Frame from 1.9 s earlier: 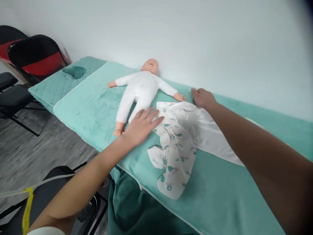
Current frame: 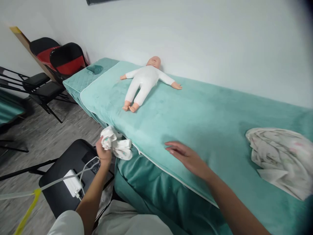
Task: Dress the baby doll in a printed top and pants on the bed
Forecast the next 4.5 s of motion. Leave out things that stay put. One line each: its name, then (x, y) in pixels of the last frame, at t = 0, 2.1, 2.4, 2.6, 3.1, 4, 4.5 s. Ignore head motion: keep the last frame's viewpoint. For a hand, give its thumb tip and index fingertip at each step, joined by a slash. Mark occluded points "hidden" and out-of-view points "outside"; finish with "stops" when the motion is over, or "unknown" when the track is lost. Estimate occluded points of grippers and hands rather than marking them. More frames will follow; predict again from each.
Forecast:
white printed baby top: (279, 153) (279, 153) (279, 153) (277, 154) outside (236, 107) (204, 112)
cream printed baby pants: (286, 166) (286, 166) (286, 166) (286, 166) outside (219, 113) (185, 119)
white diaper with teal print: (116, 144) hidden hidden (112, 165) stops
right hand: (169, 150)/(165, 145) outside (280, 199)/(276, 183) (306, 186)/(311, 166) outside unknown

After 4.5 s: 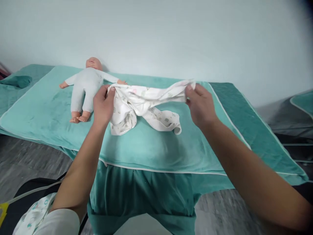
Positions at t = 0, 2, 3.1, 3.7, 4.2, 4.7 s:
white printed baby top: (144, 104) (139, 124) (142, 126) (132, 123) (129, 127) (136, 131)
cream printed baby pants: (123, 119) hidden (208, 130) (208, 130) (203, 132) (204, 140)
left hand: (114, 87)/(116, 90) (113, 102)/(114, 109) (126, 101)/(125, 105) (118, 119)/(120, 110) (109, 109)/(108, 105) (117, 108)/(116, 104)

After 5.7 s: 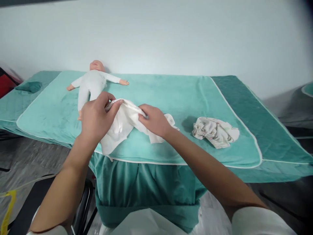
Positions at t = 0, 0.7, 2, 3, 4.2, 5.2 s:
white printed baby top: (131, 119) (146, 109) (150, 108) (146, 112) (148, 103) (151, 101)
left hand: (118, 102)/(113, 101) (126, 96)/(117, 92) (104, 94)/(107, 89) (136, 99)/(132, 94) (141, 92)/(136, 88) (153, 105)/(153, 100)
right hand: (141, 115)/(137, 114) (146, 82)/(144, 86) (202, 88)/(193, 85) (149, 100)/(154, 91) (153, 92)/(154, 89) (182, 97)/(188, 93)

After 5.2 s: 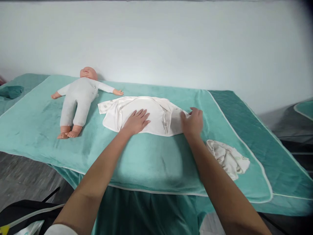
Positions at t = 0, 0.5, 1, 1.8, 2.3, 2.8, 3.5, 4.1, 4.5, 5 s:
left hand: (149, 121)/(149, 115) (158, 129)/(158, 124) (165, 137)/(166, 127) (175, 135)/(175, 133) (172, 131)/(172, 131) (169, 129)/(168, 130) (156, 123)/(155, 132) (157, 124)/(157, 133) (160, 128)/(158, 135) (159, 124)/(157, 133)
right hand: (181, 114)/(187, 110) (195, 106)/(195, 103) (194, 106)/(195, 102) (192, 108)/(192, 101) (178, 108)/(180, 104) (185, 108)/(182, 103) (128, 112)/(128, 107) (127, 107)/(127, 103) (125, 113)/(126, 106) (139, 107)/(139, 102)

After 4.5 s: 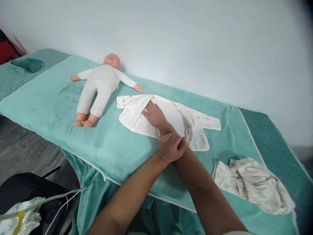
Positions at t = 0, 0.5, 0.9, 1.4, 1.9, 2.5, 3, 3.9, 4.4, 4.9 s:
left hand: (184, 138)/(179, 145) (182, 133)/(177, 141) (179, 132)/(176, 138) (176, 134)/(173, 137) (171, 133)/(166, 123) (155, 129)/(147, 118) (153, 129)/(147, 119) (151, 135)/(151, 124) (93, 101)/(85, 90) (98, 80)/(102, 79)
right hand: (143, 111)/(144, 103) (159, 107)/(159, 102) (169, 110)/(168, 105) (168, 113)/(170, 107) (167, 117)/(170, 110) (166, 121)/(169, 113) (166, 121)/(169, 114) (161, 129)/(164, 120) (119, 80)/(126, 77) (113, 62)/(119, 65)

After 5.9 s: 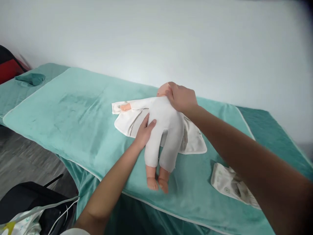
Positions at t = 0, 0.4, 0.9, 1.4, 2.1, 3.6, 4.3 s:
baby doll: (165, 119) (166, 120) (171, 123) (170, 123) (169, 119) (160, 121) (160, 121)
white printed baby top: (147, 127) (147, 127) (146, 125) (145, 125) (145, 124) (183, 134) (179, 131)
left hand: (156, 119)/(153, 112) (151, 120)/(150, 115) (133, 110)/(134, 108) (130, 108)/(130, 106) (133, 107)/(129, 103) (165, 105)/(168, 107) (172, 106)/(174, 101)
right hand: (166, 92)/(167, 86) (136, 108)/(138, 107) (148, 105)/(147, 104) (146, 108)/(149, 108) (187, 105)/(182, 103) (175, 116)/(172, 112) (211, 113)/(210, 113)

